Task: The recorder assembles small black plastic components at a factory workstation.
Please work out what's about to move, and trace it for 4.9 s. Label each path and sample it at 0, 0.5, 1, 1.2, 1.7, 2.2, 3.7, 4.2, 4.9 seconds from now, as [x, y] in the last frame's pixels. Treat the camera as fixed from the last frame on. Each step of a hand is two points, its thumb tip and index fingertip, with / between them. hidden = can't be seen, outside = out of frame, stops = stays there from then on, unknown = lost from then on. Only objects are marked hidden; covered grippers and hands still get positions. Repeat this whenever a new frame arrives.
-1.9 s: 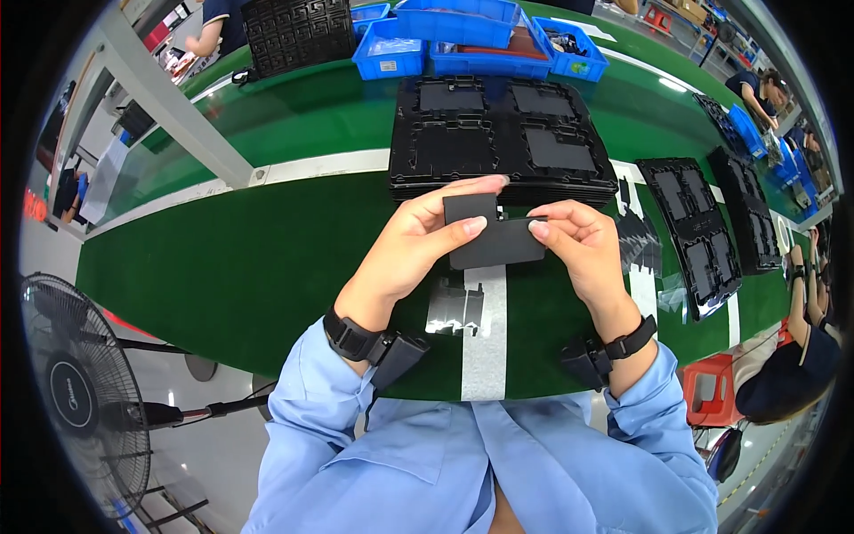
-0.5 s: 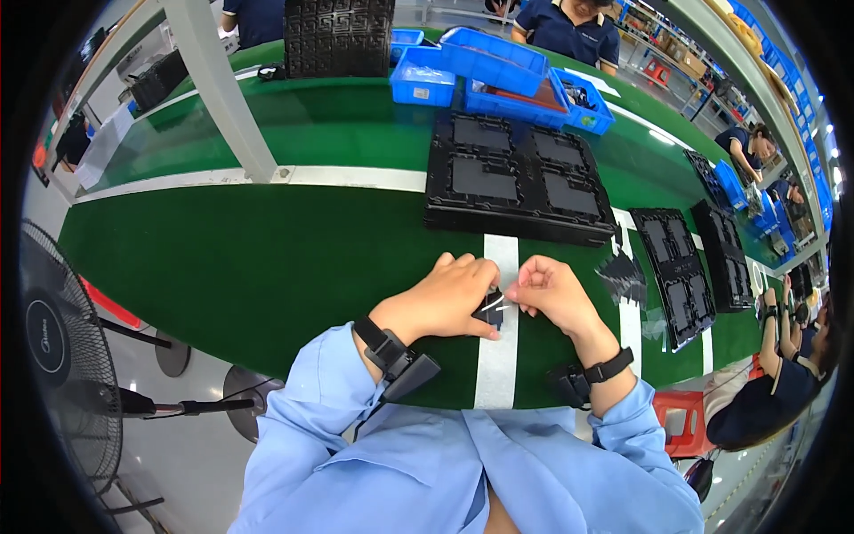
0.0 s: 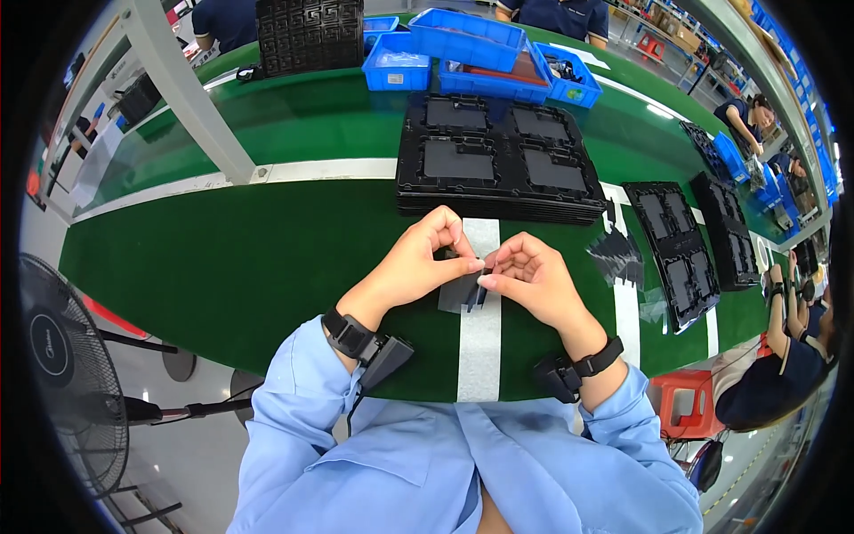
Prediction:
black L-shaped battery: [455, 115] [455, 115] [455, 115] [455, 115] [455, 115] [452, 110] [488, 279] stops
clear backing film strip: hidden [510, 270] [651, 303] [649, 305] hidden hidden hidden hidden hidden
left hand: [476, 265]/[456, 242] [474, 258]/[455, 239] [466, 275]/[456, 246] [463, 270]/[450, 247] [463, 280]/[446, 251] [467, 282]/[451, 253] [466, 249]/[492, 241] [459, 243]/[497, 239] [444, 237]/[494, 239]
right hand: [486, 276]/[499, 264] [518, 266]/[522, 267] [664, 294]/[668, 297] [652, 296]/[663, 287] [489, 141]/[479, 135] [478, 126]/[484, 121] [524, 266]/[515, 271] [527, 275]/[516, 274] [522, 278]/[515, 282]

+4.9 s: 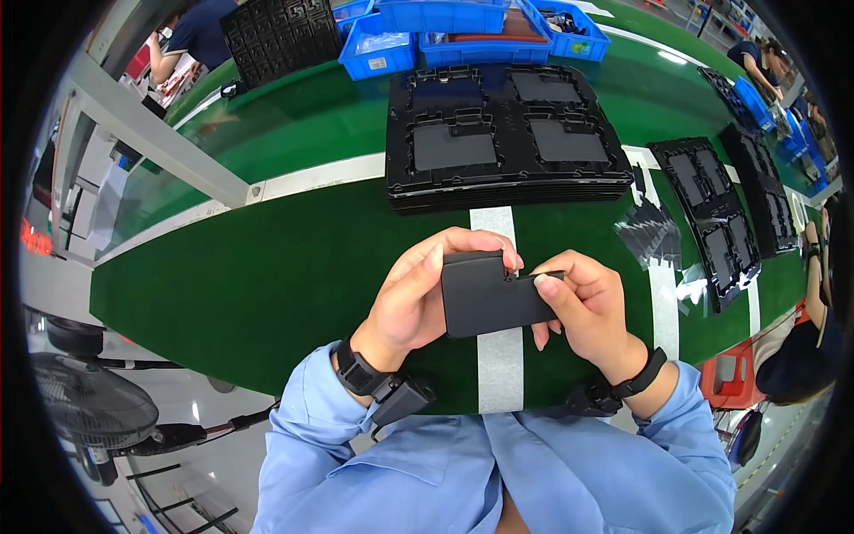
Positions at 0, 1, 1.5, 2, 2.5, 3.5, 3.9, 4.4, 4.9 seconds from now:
black L-shaped battery: [492, 296] [512, 300] [502, 299] [574, 255] [568, 246] [535, 304] stops
left hand: [433, 255]/[497, 244] [493, 289]/[494, 236] [491, 263]/[500, 257] [470, 247]/[471, 215] [482, 316]/[494, 273] [483, 331]/[498, 282] stops
right hand: [538, 282]/[531, 285] [618, 285]/[496, 269] [599, 289]/[500, 287] [669, 232]/[529, 225] [665, 242]/[545, 230] [553, 365]/[535, 300] stops

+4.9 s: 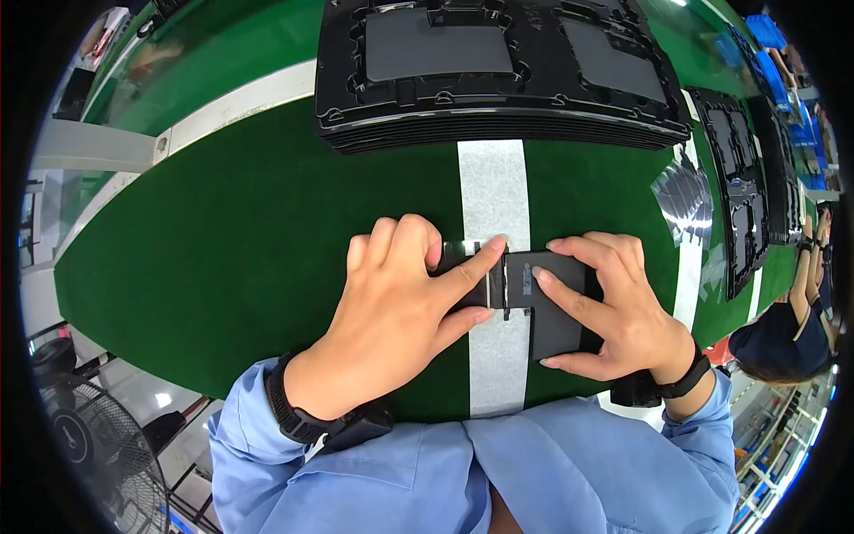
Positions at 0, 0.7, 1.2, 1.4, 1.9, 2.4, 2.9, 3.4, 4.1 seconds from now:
black L-shaped battery: [551, 296] [553, 292] [668, 213] [655, 193] [548, 191] [569, 199] [541, 227] [564, 207] [521, 235]
clear sheet with black stickers: [472, 276] [493, 286] [482, 343] [480, 372] stops
left hand: [471, 318]/[497, 253] [472, 268]/[466, 259] [483, 330]/[490, 322] [472, 296]/[493, 272] [470, 110]/[484, 134] [493, 151]/[498, 159] [472, 146]/[542, 154] [515, 181]/[505, 117] [549, 208]/[507, 109]
right hand: [561, 358]/[544, 279] [553, 352]/[544, 272] [756, 217]/[644, 171] [751, 186]/[606, 139] [644, 176]/[555, 171] [627, 198]/[578, 177] [626, 229]/[567, 217] [624, 221]/[573, 195] [589, 265]/[566, 252]

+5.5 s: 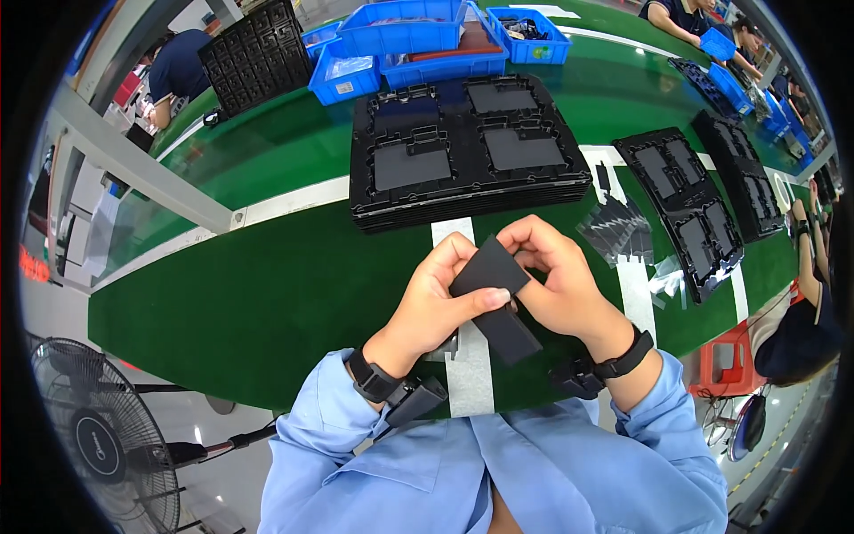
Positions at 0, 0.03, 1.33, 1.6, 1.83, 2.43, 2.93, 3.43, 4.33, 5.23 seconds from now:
black L-shaped battery: [495, 294] [493, 291] [462, 305] [465, 268] [466, 271] [478, 266] [481, 258] [467, 278] [456, 280] [465, 283]
left hand: [495, 283]/[480, 257] [489, 277]/[473, 253] [468, 310]/[496, 225] [464, 257]/[484, 266] [459, 248]/[478, 210] [486, 287]/[478, 199] [492, 282]/[462, 194] [457, 241]/[444, 235] [464, 243]/[471, 240] [482, 309]/[465, 195]
right hand: [500, 264]/[501, 253] [501, 258]/[500, 251] [500, 272]/[483, 260] [507, 262]/[501, 253] [505, 260]/[502, 252] [510, 250]/[505, 247] [507, 244]/[503, 243] [491, 263]/[491, 260] [484, 274]/[489, 263] [502, 275]/[504, 267]

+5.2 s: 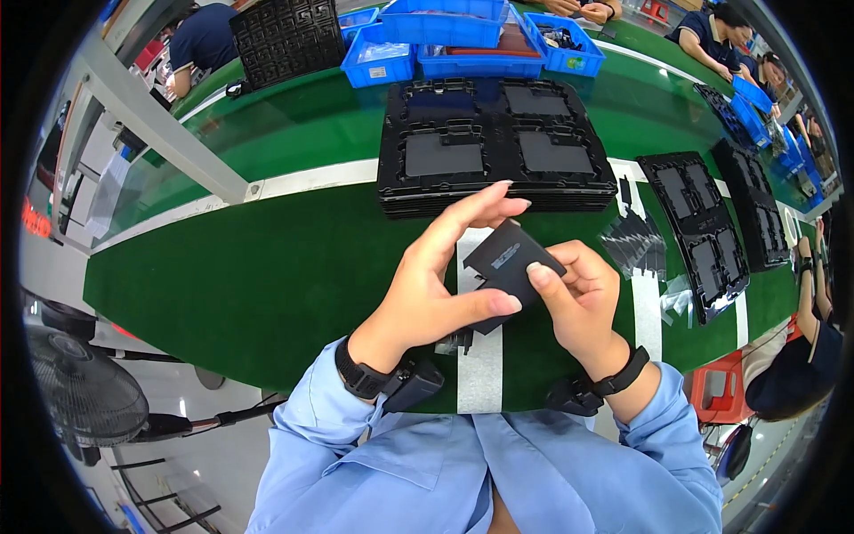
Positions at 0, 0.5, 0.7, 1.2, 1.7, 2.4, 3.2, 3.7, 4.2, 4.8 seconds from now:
black L-shaped battery: [510, 271] [521, 260] [518, 255] [522, 311] [497, 254] [487, 241] [448, 103] [438, 104] stops
clear sheet with black stickers: [455, 340] [455, 340] [455, 340] [455, 340] [455, 340] [455, 340] [449, 267] [448, 273] [445, 316] [482, 285]
left hand: [514, 302]/[502, 189] [535, 313]/[529, 203] [538, 330]/[533, 223] [495, 306]/[504, 223] [477, 243]/[478, 209] [472, 229]/[491, 201] [487, 285]/[486, 222] [485, 290]/[465, 193] [478, 275]/[467, 202] [474, 275]/[474, 227]
right hand: [528, 273]/[530, 266] [541, 254]/[537, 250] [539, 252]/[531, 244] [521, 273]/[492, 307] [541, 251]/[533, 245] [533, 231]/[519, 228] [473, 83]/[495, 97] [499, 239]/[508, 225] [481, 293]/[491, 277] [520, 267]/[530, 256]

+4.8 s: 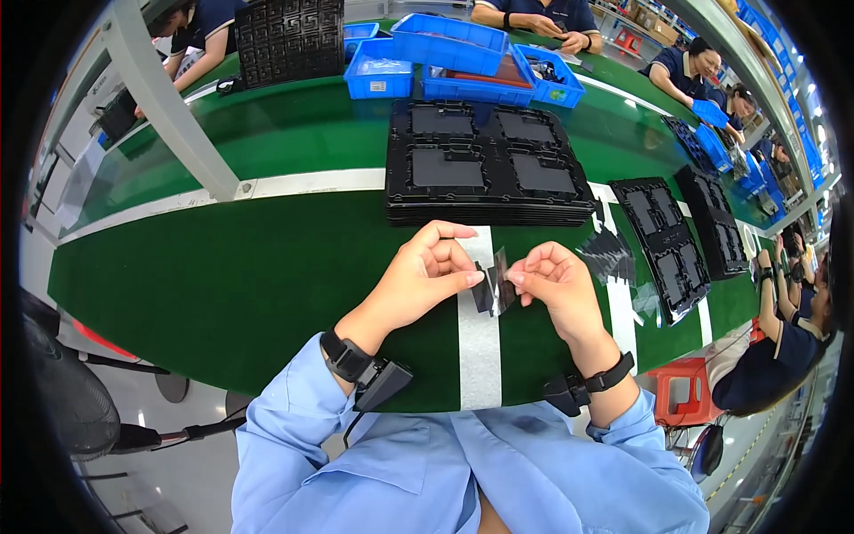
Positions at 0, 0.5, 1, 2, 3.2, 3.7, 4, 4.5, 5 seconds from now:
black L-shaped battery: [542, 175] [542, 175] [542, 175] [535, 171] [540, 234] [507, 263] stops
clear sheet with black stickers: [490, 284] [490, 306] [492, 302] [473, 302] [480, 315] stops
clear backing film strip: [503, 278] [499, 305] [519, 294] hidden hidden hidden hidden hidden hidden
left hand: [476, 278]/[475, 235] [478, 292]/[478, 253] [475, 290]/[474, 254] [467, 301]/[458, 254] [487, 267]/[477, 211] [489, 239]/[502, 220] [475, 220]/[506, 223] [457, 227]/[499, 219] [449, 222]/[503, 221]
right hand: [515, 272]/[522, 263] [492, 279]/[506, 273] [533, 297]/[533, 299] [554, 171]/[551, 156] [581, 219]/[570, 223] [540, 241]/[526, 249] [542, 246]/[527, 255] [542, 246]/[527, 255] [537, 258]/[522, 265]

